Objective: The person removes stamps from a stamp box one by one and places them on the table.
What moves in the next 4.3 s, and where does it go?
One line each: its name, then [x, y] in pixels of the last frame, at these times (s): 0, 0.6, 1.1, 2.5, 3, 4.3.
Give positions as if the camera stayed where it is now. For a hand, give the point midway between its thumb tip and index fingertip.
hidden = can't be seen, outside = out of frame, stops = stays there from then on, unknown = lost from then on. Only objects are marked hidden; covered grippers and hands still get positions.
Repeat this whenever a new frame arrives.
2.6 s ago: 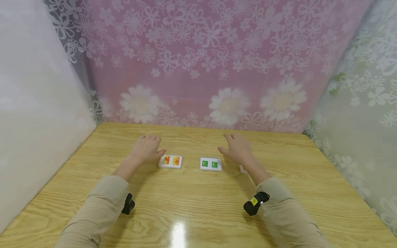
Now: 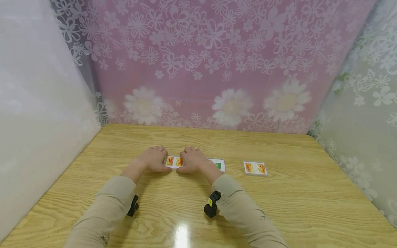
right hand: [183, 162] [183, 164] [183, 164] [183, 164] [183, 164] [192, 163]

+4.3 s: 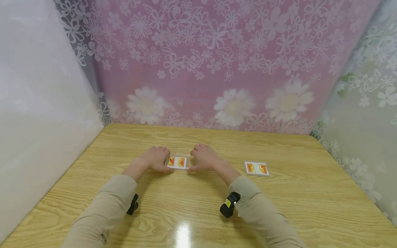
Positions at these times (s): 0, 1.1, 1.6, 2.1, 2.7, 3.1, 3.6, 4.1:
clear plastic box lid: [182, 162] [181, 179] [178, 181] stops
right hand: [193, 162] [190, 178] [188, 182] [187, 184] [187, 178] [188, 171] [192, 166] [190, 158]

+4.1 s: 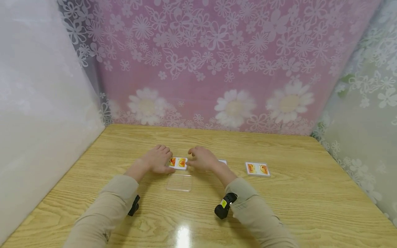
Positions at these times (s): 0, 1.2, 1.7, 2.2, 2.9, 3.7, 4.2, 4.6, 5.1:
yellow and orange stamp: [182, 163] [182, 163] [184, 160] [184, 160] [184, 161] [186, 158] [189, 151] stops
right hand: [191, 158] [186, 162] [187, 160] [187, 159] [190, 158] [194, 155] [198, 150] [197, 152] [197, 153]

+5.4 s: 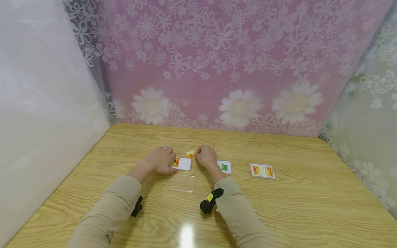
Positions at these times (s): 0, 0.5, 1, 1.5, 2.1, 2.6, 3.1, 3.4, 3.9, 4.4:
right hand: [201, 155] [201, 154] [196, 151] [187, 152] [181, 157] stops

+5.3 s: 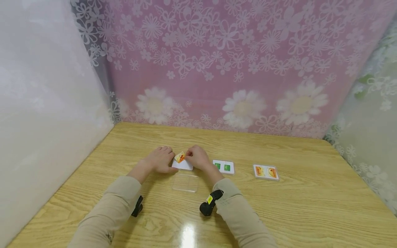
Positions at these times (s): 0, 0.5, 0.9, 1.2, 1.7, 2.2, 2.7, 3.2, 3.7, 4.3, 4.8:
yellow and red stamp: [180, 158] [184, 151] [184, 150] [181, 150] [179, 152] stops
left hand: [181, 163] [181, 163] [180, 164] [180, 165] [180, 164] [180, 164] [180, 164] [179, 159] [177, 155] [176, 160] [185, 172]
right hand: [190, 157] [193, 153] [193, 152] [190, 152] [188, 154] [189, 154] [189, 151] [192, 151] [196, 154] [199, 169] [198, 181]

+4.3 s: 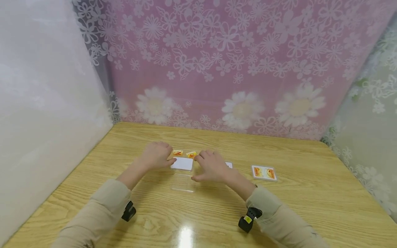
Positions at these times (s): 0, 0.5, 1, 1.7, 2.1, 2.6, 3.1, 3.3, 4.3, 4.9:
clear plastic box lid: [184, 183] [184, 183] [184, 183] [186, 183] [185, 183] [186, 183] [186, 178] [186, 177] [186, 168] [183, 164]
left hand: [175, 159] [184, 172] [185, 182] [185, 184] [183, 184] [184, 185] [184, 178] [184, 177] [184, 169] [183, 164]
right hand: [198, 169] [197, 181] [195, 183] [197, 185] [197, 186] [197, 184] [197, 178] [197, 177] [197, 169] [195, 166]

